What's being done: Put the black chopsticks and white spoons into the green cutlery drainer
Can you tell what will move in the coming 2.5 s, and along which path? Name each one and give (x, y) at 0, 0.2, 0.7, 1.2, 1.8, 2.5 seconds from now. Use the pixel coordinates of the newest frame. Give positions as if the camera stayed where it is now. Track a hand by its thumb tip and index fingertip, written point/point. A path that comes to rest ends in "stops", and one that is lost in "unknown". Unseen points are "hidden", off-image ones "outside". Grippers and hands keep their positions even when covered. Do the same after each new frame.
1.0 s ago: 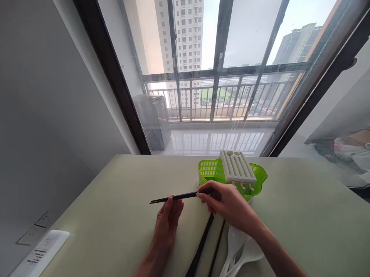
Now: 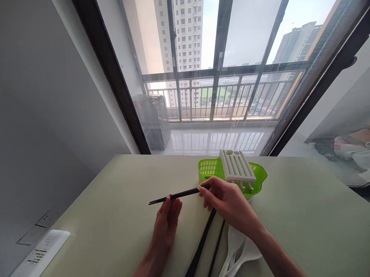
pair of black chopsticks: (180, 195) (180, 196) (179, 196) (179, 194) (172, 167) (216, 154)
left hand: (171, 199)/(169, 197) (172, 199)/(170, 198) (171, 200)/(169, 198) (167, 198)/(167, 196) (142, 156)/(144, 158) (220, 147)/(215, 145)
right hand: (198, 189)/(200, 192) (197, 190)/(199, 195) (196, 190)/(200, 195) (198, 190)/(200, 195) (221, 186)/(218, 185) (318, 171)/(300, 158)

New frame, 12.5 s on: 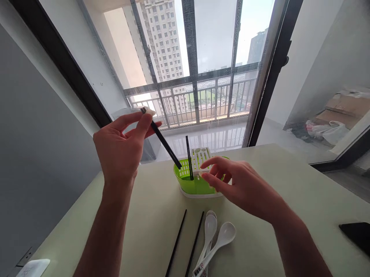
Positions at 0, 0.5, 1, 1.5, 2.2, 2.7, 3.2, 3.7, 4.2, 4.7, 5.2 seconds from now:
pair of black chopsticks: (162, 139) (182, 155) (186, 158) (187, 158) hidden hidden hidden hidden hidden hidden hidden
pair of black chopsticks: (194, 245) (194, 245) (194, 245) (194, 245) (194, 245) (185, 234) (179, 241) (163, 218) (145, 196) (143, 198) (143, 200)
left hand: (156, 111)/(151, 112) (181, 135)/(179, 137) (187, 140)/(184, 140) (187, 143)/(185, 144) (173, 198)/(172, 203) (181, 256)/(175, 241) (174, 246)/(178, 252) (161, 214)/(159, 208) (154, 199)/(152, 196) (145, 199)/(142, 196) (137, 199)/(135, 195)
right hand: (202, 174)/(201, 174) (203, 173)/(203, 176) (202, 178)/(198, 179) (201, 179)/(198, 180) (200, 180)/(197, 181) (198, 183)/(196, 185) (198, 184)/(196, 186) (188, 191)/(188, 193) (173, 215)/(181, 230) (176, 215)/(186, 235) (180, 224)/(188, 226)

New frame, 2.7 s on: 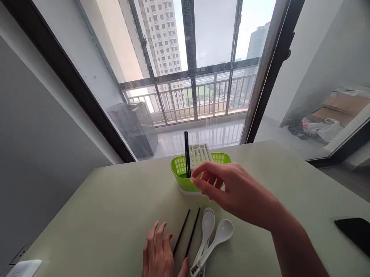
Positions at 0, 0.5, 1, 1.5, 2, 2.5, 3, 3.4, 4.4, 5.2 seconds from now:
pair of black chopsticks: (182, 233) (175, 242) (157, 221) (136, 199) (135, 201) (135, 203) (135, 201) (136, 199) (161, 147) (183, 154)
left hand: (178, 254)/(172, 239) (171, 245)/(175, 250) (157, 214)/(155, 207) (148, 199)/(147, 196) (139, 199)/(137, 196) (131, 199)/(129, 194) (130, 202)/(130, 194) (130, 200)/(130, 192) (162, 142)/(160, 140) (184, 149)/(182, 148)
right hand: (196, 182)/(194, 184) (196, 183)/(193, 185) (185, 191)/(185, 192) (169, 215)/(177, 231) (172, 215)/(183, 236) (177, 225)/(185, 226) (172, 210)/(181, 230) (173, 211)/(183, 230) (199, 184)/(198, 189) (207, 184)/(207, 189)

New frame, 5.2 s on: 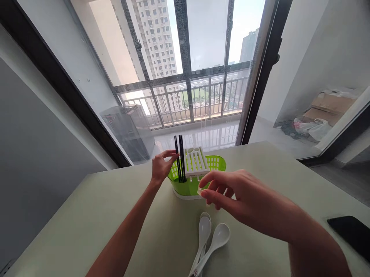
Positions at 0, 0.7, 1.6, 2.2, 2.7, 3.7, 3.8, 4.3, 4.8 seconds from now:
white soup spoon: (214, 244) (214, 244) (213, 264) (179, 178) (164, 175) (175, 186) (176, 185) (174, 188) (174, 188)
left hand: (179, 153)/(177, 152) (146, 187)/(147, 189) (155, 205)/(159, 209) (162, 212)/(166, 216) stops
right hand: (201, 191)/(202, 195) (205, 220)/(206, 219) (219, 239)/(230, 242) (199, 169)/(203, 161) (179, 173)/(178, 171) (185, 185)/(182, 189) (186, 185)/(182, 187) (182, 205)/(171, 206) (213, 215)/(206, 208)

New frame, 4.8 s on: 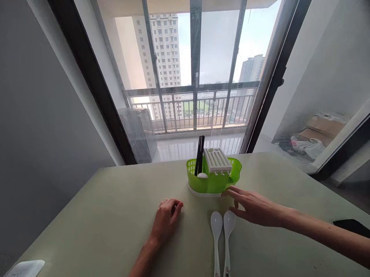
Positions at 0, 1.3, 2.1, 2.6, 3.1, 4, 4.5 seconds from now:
white soup spoon: (228, 231) (226, 224) (199, 156) hidden hidden (193, 173) (193, 173)
right hand: (232, 206)/(224, 201) (226, 203)/(230, 213) (206, 149)/(208, 150) (198, 166)/(195, 170) (196, 170)/(193, 173) (219, 215)/(208, 212) (216, 220)/(224, 224)

